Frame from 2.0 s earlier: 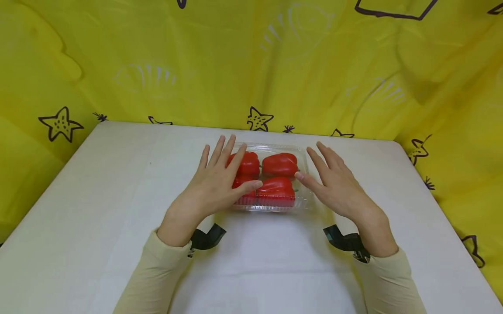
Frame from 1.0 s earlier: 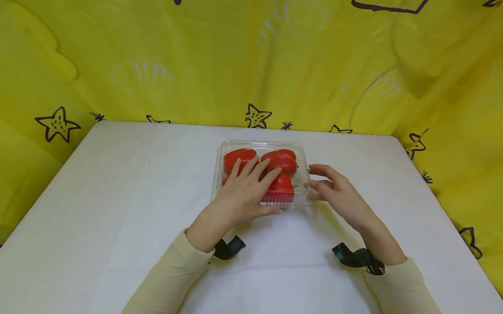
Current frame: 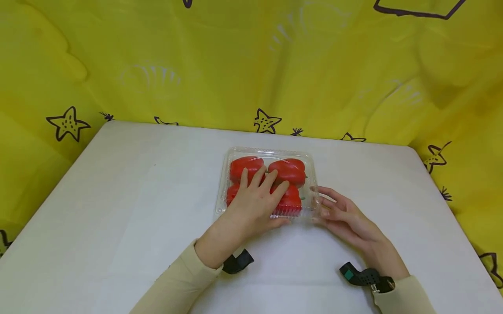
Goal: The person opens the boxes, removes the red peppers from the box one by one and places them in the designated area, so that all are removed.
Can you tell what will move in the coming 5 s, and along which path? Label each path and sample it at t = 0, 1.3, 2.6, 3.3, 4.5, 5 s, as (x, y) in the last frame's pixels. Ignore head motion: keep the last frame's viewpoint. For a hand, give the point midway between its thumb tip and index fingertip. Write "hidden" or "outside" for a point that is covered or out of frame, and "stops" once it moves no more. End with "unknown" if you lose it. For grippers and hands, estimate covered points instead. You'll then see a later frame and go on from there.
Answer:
clear plastic clamshell box: (266, 185) (267, 182) (276, 183) (280, 181) (277, 181) (275, 181)
left hand: (291, 202) (318, 213) (287, 198) (270, 203) (263, 194) (255, 189)

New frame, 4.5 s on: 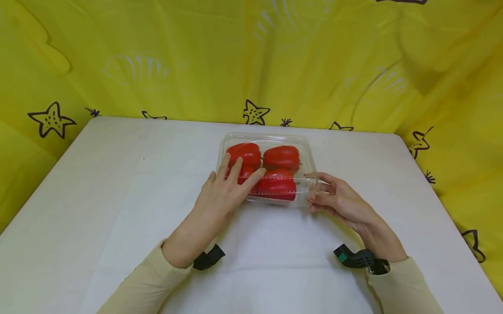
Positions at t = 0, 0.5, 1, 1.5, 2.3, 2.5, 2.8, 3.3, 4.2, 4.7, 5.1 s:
clear plastic clamshell box: (266, 170) (264, 170) (265, 170) (264, 170) (263, 170) (263, 168) (260, 165) (260, 171) (269, 185) (269, 181) (268, 179)
red bell pepper: (281, 158) (281, 158) (281, 158) (281, 158) (281, 158) (281, 158) (281, 158) (278, 168) (288, 181) (287, 177) (287, 175)
red bell pepper: (277, 185) (277, 185) (277, 185) (277, 185) (277, 185) (277, 185) (277, 185) (275, 197) (285, 214) (283, 208) (284, 206)
red bell pepper: (244, 155) (244, 155) (244, 155) (244, 155) (244, 155) (244, 155) (244, 155) (238, 168) (247, 182) (247, 176) (247, 175)
left hand: (252, 182) (244, 178) (243, 178) (232, 172) (223, 142) (221, 139) (219, 136) (237, 167) (255, 207) (248, 199) (247, 196)

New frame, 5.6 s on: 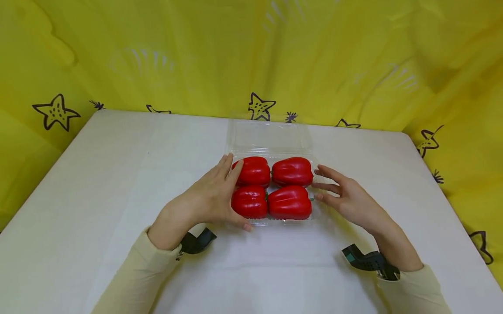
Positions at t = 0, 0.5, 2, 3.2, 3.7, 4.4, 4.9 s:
red bell pepper: (292, 171) (292, 172) (291, 173) (294, 170) (297, 168) (302, 166) (317, 160)
right hand: (319, 182) (323, 171) (299, 175) (298, 177) (300, 175) (302, 173) (322, 162)

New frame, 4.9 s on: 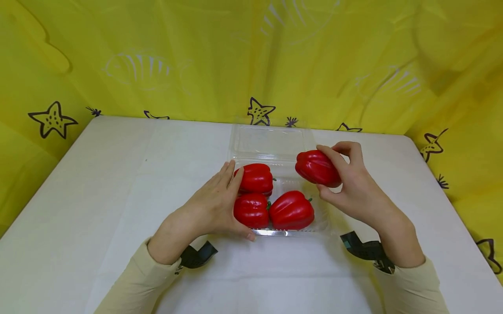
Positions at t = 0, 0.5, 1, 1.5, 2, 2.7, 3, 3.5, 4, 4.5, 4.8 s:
red bell pepper: (317, 167) (339, 154) (363, 155) (368, 157) (361, 165) stops
right hand: (323, 169) (342, 156) (363, 158) (368, 160) (360, 167) (365, 163) (364, 164) (365, 158) (341, 162) (316, 182) (307, 189)

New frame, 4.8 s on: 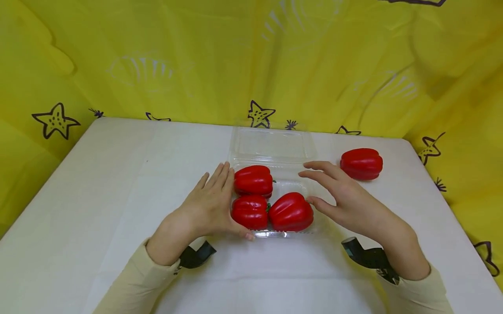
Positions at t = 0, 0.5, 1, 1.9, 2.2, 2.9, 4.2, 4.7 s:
red bell pepper: (291, 212) (291, 213) (291, 213) (306, 196) (321, 187) (372, 162) (409, 155) (406, 164)
right hand: (306, 190) (289, 217) (288, 216) (307, 196) (322, 188) (375, 165) (416, 154) (411, 163)

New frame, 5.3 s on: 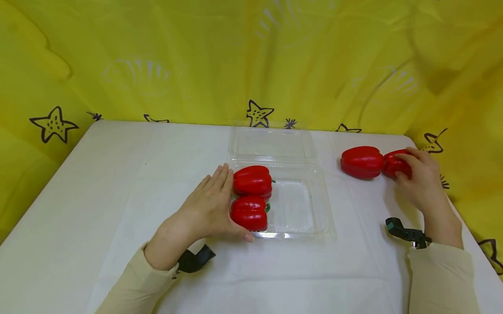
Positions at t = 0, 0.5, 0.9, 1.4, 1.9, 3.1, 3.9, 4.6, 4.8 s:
red bell pepper: (252, 181) (252, 181) (252, 181) (252, 181) (252, 181) (252, 181) (254, 181) (260, 177) (267, 175)
right hand: (403, 166) (404, 158) (393, 149) (372, 145) (342, 154) (269, 187) (260, 189) (266, 183) (274, 180)

